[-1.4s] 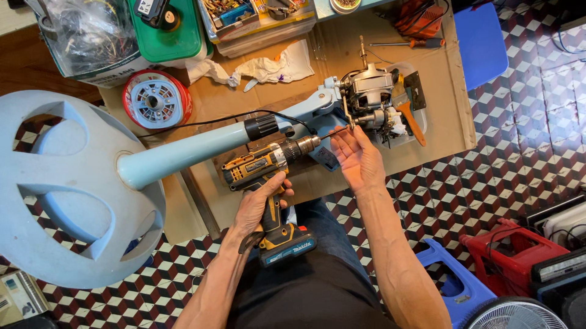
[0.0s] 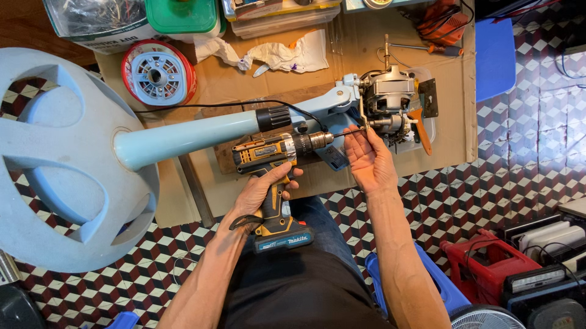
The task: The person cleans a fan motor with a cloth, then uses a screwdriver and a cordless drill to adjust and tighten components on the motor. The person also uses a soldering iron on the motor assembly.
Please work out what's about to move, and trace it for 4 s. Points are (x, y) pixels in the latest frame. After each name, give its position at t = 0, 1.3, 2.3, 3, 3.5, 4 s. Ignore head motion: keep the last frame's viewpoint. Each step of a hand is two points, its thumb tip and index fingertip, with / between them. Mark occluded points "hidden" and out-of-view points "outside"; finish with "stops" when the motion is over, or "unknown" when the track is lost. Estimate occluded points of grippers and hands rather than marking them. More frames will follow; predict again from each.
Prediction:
yellow and black cordless drill: (273, 170) (274, 169) (277, 171) (254, 187) (225, 157) (240, 147)
left hand: (286, 167)/(294, 165) (290, 166)/(294, 176) (296, 171)/(304, 176) (267, 182)/(272, 184) (232, 155)/(235, 154) (265, 156)/(250, 140)
right hand: (371, 130)/(364, 128) (371, 126)/(360, 129) (372, 126)/(360, 129) (371, 142)/(360, 140) (356, 190)/(355, 184) (334, 158)/(333, 149)

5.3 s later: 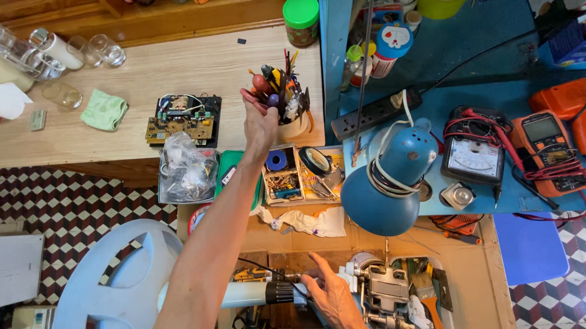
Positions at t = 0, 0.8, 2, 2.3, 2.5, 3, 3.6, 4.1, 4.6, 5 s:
purple-handled screwdriver: (273, 100) hidden outside outside outside outside stops
left hand: (271, 112)/(239, 93) (269, 101)/(268, 98) outside outside outside outside outside stops
right hand: (306, 279)/(311, 253) (315, 280)/(318, 259) outside outside outside outside outside outside outside outside

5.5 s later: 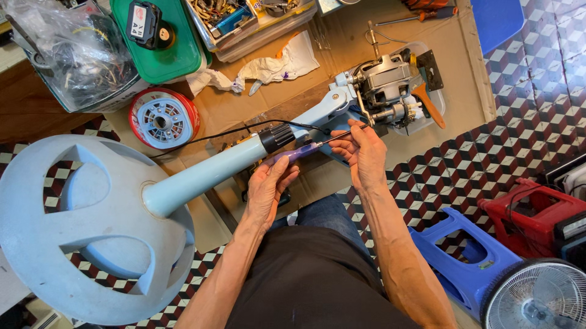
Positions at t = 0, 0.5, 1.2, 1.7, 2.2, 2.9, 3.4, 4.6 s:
left hand: (282, 159)/(288, 155) (279, 148)/(296, 155) (279, 148)/(293, 156) (280, 149)/(293, 154) (282, 148)/(292, 154) (284, 142)/(293, 150) (294, 133)/(305, 142) (285, 134)/(296, 149)
right hand: (357, 126)/(349, 121) (364, 124)/(354, 127) (410, 106)/(391, 119) (404, 107)/(385, 116) (404, 108)/(389, 113) (429, 150)/(420, 149) (499, 19)/(491, 19) (401, 126)/(403, 123)

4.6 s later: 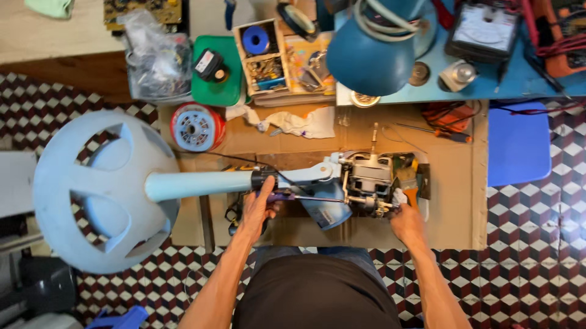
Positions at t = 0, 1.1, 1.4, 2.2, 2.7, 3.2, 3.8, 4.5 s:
purple-handled screwdriver: (294, 197) (301, 192) (302, 194) (304, 191) (306, 192) (302, 194) (292, 194) (291, 191)
yellow-handled pliers: hidden hidden (421, 173) (419, 176) (451, 182) (502, 247) (349, 228) (347, 215)
orange-handled paintbrush: (410, 192) (421, 188) (403, 189) (396, 208) stops
left hand: (270, 181)/(279, 195) (276, 175)/(285, 189) (277, 176)/(286, 190) (278, 174)/(289, 189) (280, 173)/(290, 188) (277, 178)/(288, 192) (273, 188)/(281, 191) (278, 191)/(281, 196)
right hand: (394, 213)/(398, 212) (427, 206)/(428, 203) (404, 206)/(408, 198) (407, 205)/(415, 204) (470, 199)/(471, 201) (514, 237)/(495, 233) (342, 234)/(349, 239) (341, 218)/(347, 242)

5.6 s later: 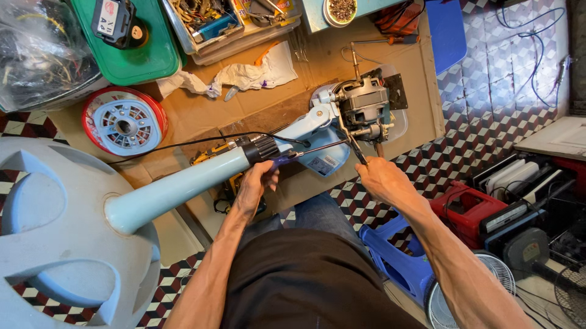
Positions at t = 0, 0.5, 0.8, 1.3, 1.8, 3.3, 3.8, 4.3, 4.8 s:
purple-handled screwdriver: (295, 155) (299, 157) (296, 156) (294, 157) (299, 150) (288, 146) stops
left hand: (270, 161)/(280, 172) (271, 156)/(275, 183) (270, 164)/(278, 165) (265, 158)/(272, 175) (261, 154)/(274, 169) (259, 151)/(270, 151) (258, 162)/(268, 152) (261, 155)/(266, 152) (255, 157)/(267, 163)

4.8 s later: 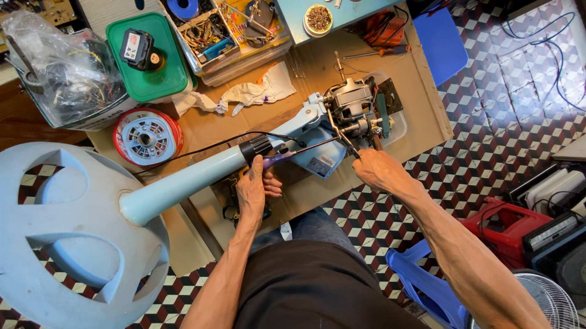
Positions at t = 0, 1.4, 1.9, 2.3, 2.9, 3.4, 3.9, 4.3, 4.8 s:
purple-handled screwdriver: (289, 154) (294, 156) (279, 147) (276, 146) (292, 188) (298, 175) (295, 189) (296, 166) (301, 166)
yellow-handled pliers: (355, 153) (356, 150) (347, 144) (345, 147) (348, 154) (355, 146) stops
left hand: (259, 161)/(271, 170) (261, 155)/(277, 163) (250, 142)/(266, 154) (275, 159)/(281, 151) (305, 160)/(302, 158) (289, 196)/(295, 184) (282, 199)/(278, 191) (285, 178)/(282, 175) (289, 178)/(286, 178)
right hand: (362, 160)/(369, 170) (368, 168)/(370, 166) (354, 157)/(357, 165) (351, 159)/(354, 167) (357, 167)/(362, 170) (365, 165)/(369, 166) stops

